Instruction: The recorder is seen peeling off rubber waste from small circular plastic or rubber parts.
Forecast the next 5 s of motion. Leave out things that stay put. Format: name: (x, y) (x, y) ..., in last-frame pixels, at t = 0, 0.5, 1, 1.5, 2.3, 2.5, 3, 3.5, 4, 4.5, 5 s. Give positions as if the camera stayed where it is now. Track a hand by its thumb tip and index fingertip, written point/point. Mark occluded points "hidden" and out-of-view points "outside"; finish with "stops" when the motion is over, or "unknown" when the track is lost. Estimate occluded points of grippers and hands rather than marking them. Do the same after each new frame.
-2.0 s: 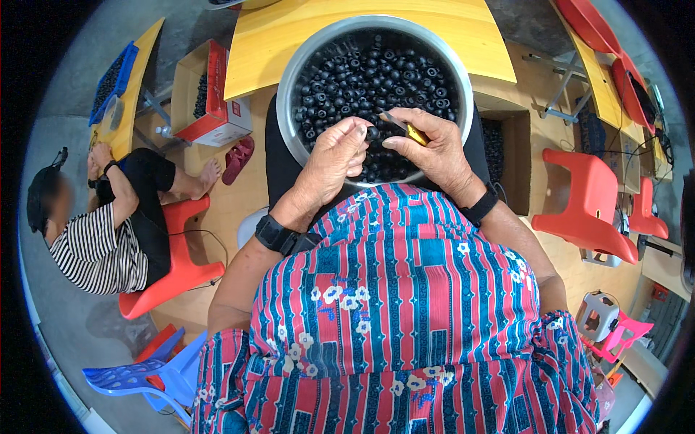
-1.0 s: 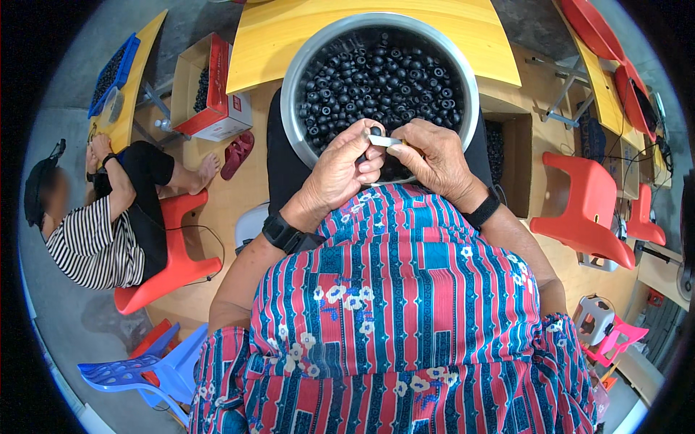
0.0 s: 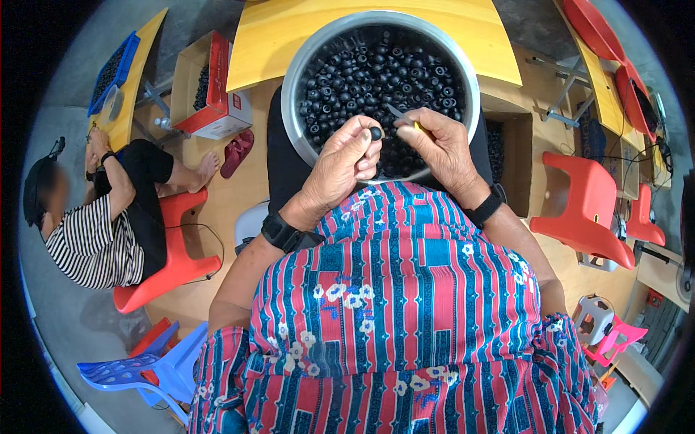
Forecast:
small knife with yellow handle: (412, 123) (410, 138) (411, 145) (405, 142) (405, 127) (412, 114) (413, 110) (411, 113) (407, 137) (407, 142) (408, 135)
small round black rubber part: (375, 133) (388, 136) (385, 136) (384, 136) (385, 142) (357, 123) hidden hidden hidden hidden hidden
small round black rubber part: hidden hidden hidden hidden hidden hidden hidden (342, 133) (388, 141) stops
left hand: (367, 129)/(379, 134) (377, 134)/(388, 135) (375, 136)/(386, 137) (377, 134)/(387, 134) (378, 141)/(387, 139) (348, 123)/(364, 120) (348, 145)/(353, 128) (344, 139)/(343, 124) (379, 141)/(380, 138) (376, 139)/(387, 143) (374, 136)/(386, 140)
right hand: (402, 131)/(405, 125) (392, 145)/(388, 126) (398, 149)/(391, 132) (392, 153)/(400, 139) (400, 134)/(407, 133) (413, 120)/(414, 126) (415, 116)/(415, 125) (411, 119)/(412, 125) (388, 154)/(385, 128) (390, 153)/(385, 133) (391, 148)/(391, 128)

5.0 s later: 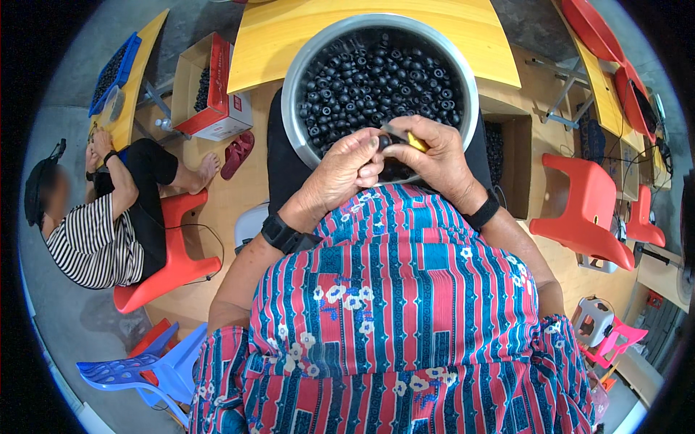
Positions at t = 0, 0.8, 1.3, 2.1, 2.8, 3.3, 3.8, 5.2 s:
small knife with yellow handle: (408, 137) (397, 145) (396, 130) (401, 149) (399, 146) (397, 146) (402, 121) (427, 124)
left hand: (374, 137)/(386, 142) (371, 136)/(382, 138) (367, 134)/(381, 139) (367, 135)/(381, 134) (371, 136)/(382, 137) (371, 138)/(383, 139) (367, 135)/(381, 138) (347, 119)/(359, 120)
right hand: (391, 149)/(391, 129) (390, 153)/(395, 145) (396, 136)/(402, 136) (387, 156)/(378, 130) (391, 155)/(393, 142) (390, 153)/(393, 144) (402, 133)/(403, 125) (407, 128)/(413, 124)

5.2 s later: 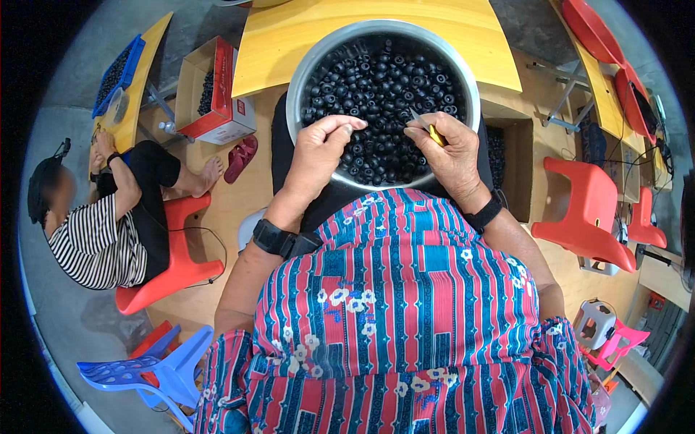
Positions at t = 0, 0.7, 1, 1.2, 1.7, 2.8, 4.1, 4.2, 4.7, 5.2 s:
small knife with yellow handle: (429, 129) (426, 129) (415, 140) (408, 148) (408, 150) (400, 153) (410, 121) (405, 127) (403, 153) (414, 141)
small round black rubber part: hidden (352, 150) (373, 148) (386, 152) (388, 152) (379, 144) (381, 144) (379, 143) (378, 142) (379, 136)
left hand: (351, 124)/(362, 124) (354, 159)/(357, 141) (375, 156)/(373, 147) (380, 154)/(382, 147) (381, 147)/(390, 148) (369, 138)/(379, 141) (371, 143)/(384, 142) (370, 142)/(383, 142) (368, 140)/(381, 136) (369, 138)/(376, 135)
right hand: (409, 133)/(415, 128) (406, 135)/(411, 128) (398, 148)/(398, 125) (389, 163)/(385, 137) (393, 158)/(387, 137) (393, 163)/(399, 153) (408, 132)/(411, 131) (404, 137)/(407, 133) (390, 162)/(383, 134) (395, 156)/(392, 131)

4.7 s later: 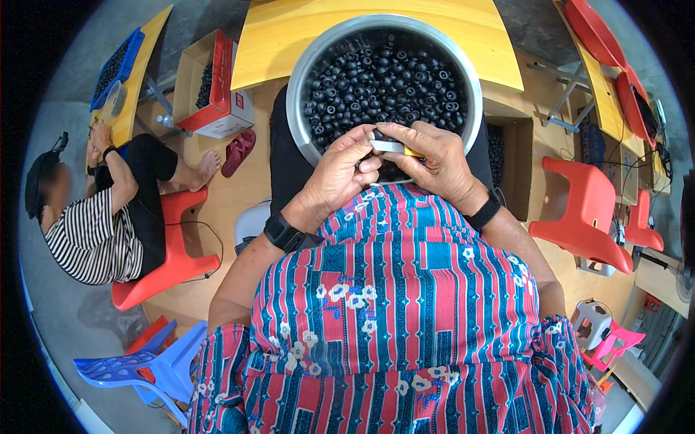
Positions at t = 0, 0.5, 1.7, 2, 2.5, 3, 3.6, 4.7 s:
small knife with yellow handle: (404, 149) (415, 136) (410, 142) (410, 142) (409, 143) (402, 149) (401, 146) (408, 134)
small round black rubber part: (379, 137) (380, 131) (388, 145) (390, 146) (387, 145) (378, 138) stops
left hand: (369, 135)/(382, 131) (370, 132)/(377, 130) (376, 144)/(385, 148) (380, 149)/(390, 144) (378, 142)/(386, 145) (370, 138)/(379, 141) (369, 138)/(384, 139) (376, 134)/(386, 139)
right hand: (391, 157)/(384, 129) (396, 152)/(393, 127) (399, 151)/(391, 136) (395, 157)/(390, 135) (395, 156)/(389, 136) (393, 159)/(398, 146) (394, 156)/(399, 143) (396, 141)/(395, 127)

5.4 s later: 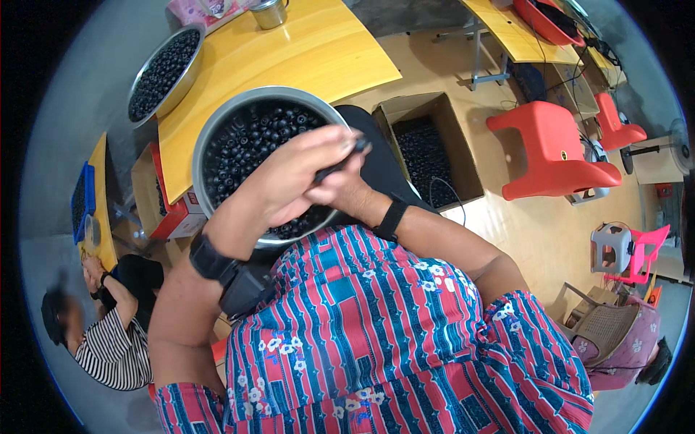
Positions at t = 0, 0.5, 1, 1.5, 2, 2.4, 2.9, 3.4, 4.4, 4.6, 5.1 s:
small knife with yellow handle: (307, 176) (312, 169) (325, 159) (323, 161) (315, 170) (311, 181) (303, 183) (302, 196) stops
left hand: (350, 139)/(365, 140) (317, 114)/(329, 100) (290, 213)/(289, 196) (293, 208)/(291, 197) (279, 195)/(283, 191) (283, 196)/(293, 195) (276, 199)/(288, 194) (275, 201)/(287, 193) (273, 199)/(289, 199) stops
right hand: (298, 181)/(290, 168) (298, 178)/(297, 166) (311, 169)/(307, 159) (312, 171)/(306, 162) (304, 188)/(298, 176) (301, 202)/(293, 188) (299, 196)/(300, 186) (299, 207)/(303, 194) stops

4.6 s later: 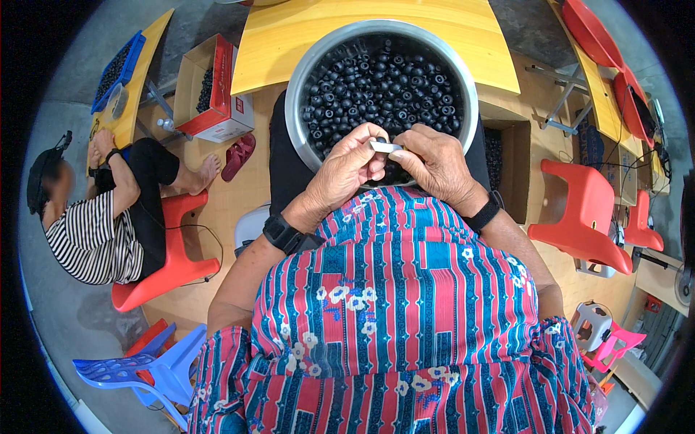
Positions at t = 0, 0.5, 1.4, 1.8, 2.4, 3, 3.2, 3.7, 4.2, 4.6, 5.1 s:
small knife with yellow handle: (400, 149) (399, 149) (409, 126) (408, 142) (404, 146) (401, 149) (401, 149) (390, 141) (411, 128) (404, 143) (405, 150)
right hand: (393, 156)/(401, 148) (393, 159)/(402, 149) (408, 133)/(412, 132) (390, 156)/(388, 133) (399, 151)/(400, 143) (392, 159)/(400, 147) (394, 158)/(400, 147) (391, 148)/(398, 146) (401, 138)/(402, 131) (386, 149)/(384, 125) (396, 153)/(393, 135)

